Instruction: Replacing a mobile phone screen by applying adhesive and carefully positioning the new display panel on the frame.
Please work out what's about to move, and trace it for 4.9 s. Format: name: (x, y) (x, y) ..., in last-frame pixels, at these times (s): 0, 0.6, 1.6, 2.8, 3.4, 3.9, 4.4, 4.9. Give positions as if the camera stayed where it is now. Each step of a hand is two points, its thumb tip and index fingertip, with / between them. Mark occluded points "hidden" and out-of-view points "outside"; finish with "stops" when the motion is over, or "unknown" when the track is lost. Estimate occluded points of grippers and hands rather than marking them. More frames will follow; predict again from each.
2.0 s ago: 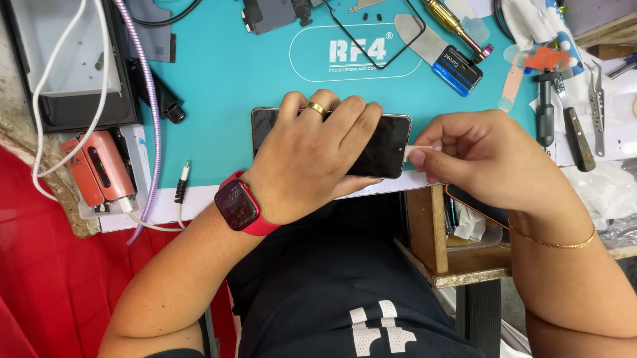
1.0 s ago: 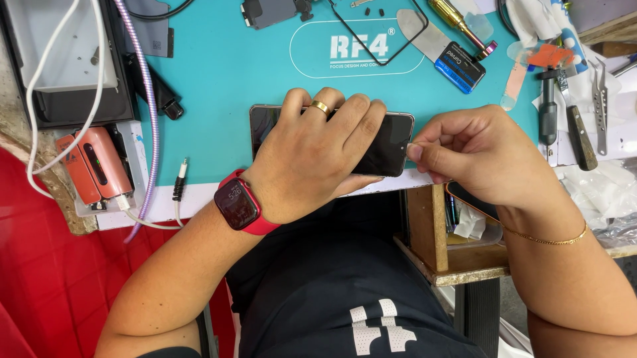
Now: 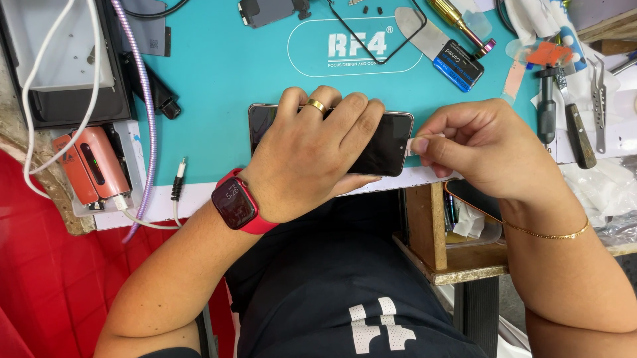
thin pink pry card: (423, 141) (420, 148) (423, 141) (419, 143) (420, 143) (416, 153) (417, 146) (418, 145)

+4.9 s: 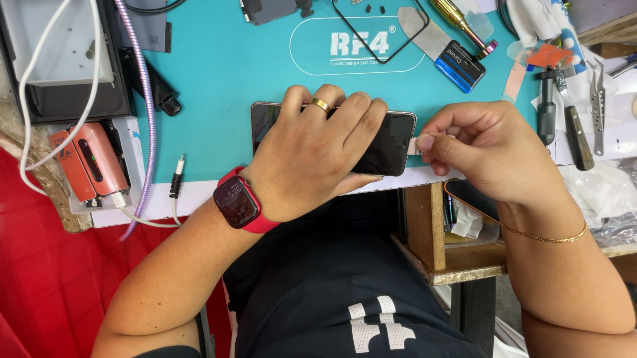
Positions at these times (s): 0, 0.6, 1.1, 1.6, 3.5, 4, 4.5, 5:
thin pink pry card: (419, 145) (418, 143) (422, 146) (419, 143) (435, 140) (430, 136) (433, 138) (436, 148)
clear needle-tip squeeze bottle: hidden hidden hidden hidden (632, 142) (535, 124) (634, 103) outside
left hand: (383, 179)/(371, 102) (383, 180)/(372, 103) (383, 179)/(372, 102) (384, 178)/(372, 101) (382, 174)/(382, 94) (382, 176)/(375, 95) (386, 175)/(379, 95) (379, 178)/(382, 100)
right hand: (419, 144)/(421, 148) (415, 141)/(419, 148) (410, 146)/(420, 156) (415, 140)/(420, 147) (591, 148)/outside (567, 111)/(516, 98) (590, 114)/outside outside/(635, 112)

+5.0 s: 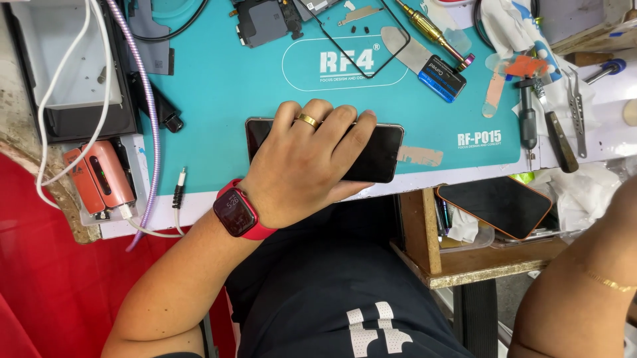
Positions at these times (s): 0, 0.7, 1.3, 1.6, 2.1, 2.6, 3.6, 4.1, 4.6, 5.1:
right hand: (623, 125)/(610, 116) (404, 156)/(407, 172) (407, 149)/(407, 165) (406, 150)/(409, 166) (403, 152)/(407, 169) (404, 146)/(408, 162) (403, 146)/(407, 161) (410, 146)/(408, 158) stops

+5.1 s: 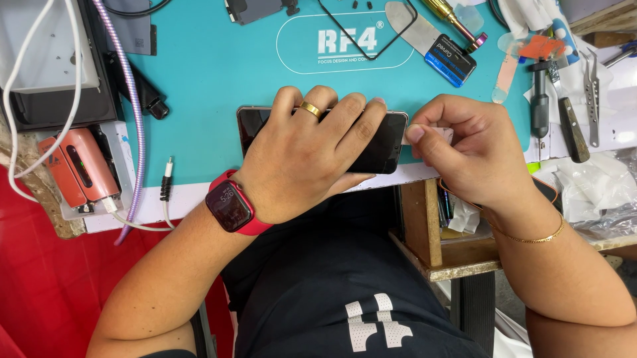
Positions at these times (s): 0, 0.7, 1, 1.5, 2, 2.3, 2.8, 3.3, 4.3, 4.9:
thin pink pry card: (432, 133) (433, 133) (434, 127) (437, 125) (436, 129) (439, 122) (438, 114) (438, 109) (431, 78) (426, 77)
clear needle-tip squeeze bottle: hidden hidden hidden hidden hidden hidden hidden hidden outside (580, 106)
left hand: (371, 175)/(374, 100) (369, 178)/(373, 100) (370, 176)/(372, 100) (371, 178)/(374, 101) (369, 177)/(373, 101) (371, 177)/(376, 102) (372, 176)/(373, 99) (371, 177)/(375, 100) (356, 159)/(359, 90) (369, 170)/(357, 88)
right hand: (414, 130)/(413, 143) (409, 130)/(416, 148) (411, 125)/(414, 141) (415, 124)/(417, 139) (413, 127)/(416, 145) (412, 121)/(417, 137) (415, 130)/(414, 122) (413, 122)/(409, 132) outside (555, 108)/(592, 65)

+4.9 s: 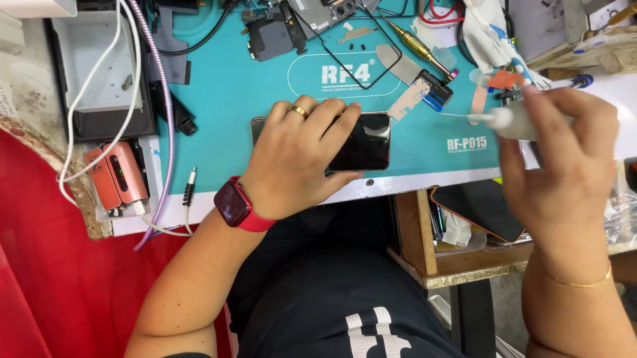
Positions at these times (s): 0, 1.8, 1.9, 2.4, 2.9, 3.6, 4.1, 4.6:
thin pink pry card: (409, 99) (434, 120) (434, 125) (434, 126) (436, 131) (431, 119) (424, 111) (421, 115)
clear needle-tip squeeze bottle: (532, 120) (599, 117) stops
left hand: (366, 178)/(354, 108) (360, 163)/(369, 108) (361, 159)/(375, 110) (359, 162)/(372, 109) (359, 163)/(369, 107) (355, 140)/(369, 109) (357, 165)/(369, 109) (359, 162)/(369, 109)
right hand: (515, 123)/(534, 88) (542, 127)/(590, 76) (483, 134)/(520, 72) (412, 134)/(415, 133) (413, 131)/(425, 130) (406, 128)/(411, 130) (404, 121)/(410, 120) (401, 120)/(407, 118)

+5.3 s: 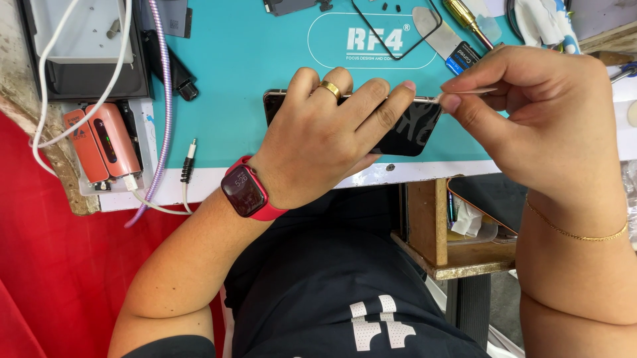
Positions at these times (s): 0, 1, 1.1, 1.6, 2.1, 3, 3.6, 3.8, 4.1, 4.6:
black smartphone: (351, 122) (355, 124) (353, 122) (353, 124) (351, 124) (351, 124) (353, 126) (353, 126) (350, 119) (334, 123)
thin pink pry card: (469, 92) (464, 78) (462, 81) (466, 86) (465, 85) (464, 83) (460, 87) (461, 87) (454, 87) (442, 87)
left hand: (380, 145)/(408, 83) (380, 146)/(408, 84) (379, 148)/(407, 84) (374, 123)/(406, 85) (372, 123)/(403, 84) (369, 117)/(404, 83) (375, 109)/(405, 84) (376, 143)/(401, 76) (377, 160)/(356, 79) (355, 164)/(336, 87)
right hand: (443, 95)/(452, 94) (444, 83)/(440, 72) (440, 85)/(432, 85) (436, 86)/(439, 98) (431, 84)/(435, 98) (433, 81)/(432, 83) (432, 85)/(434, 92) (435, 85)/(434, 100) (431, 83)/(422, 93) (419, 93)/(411, 96)

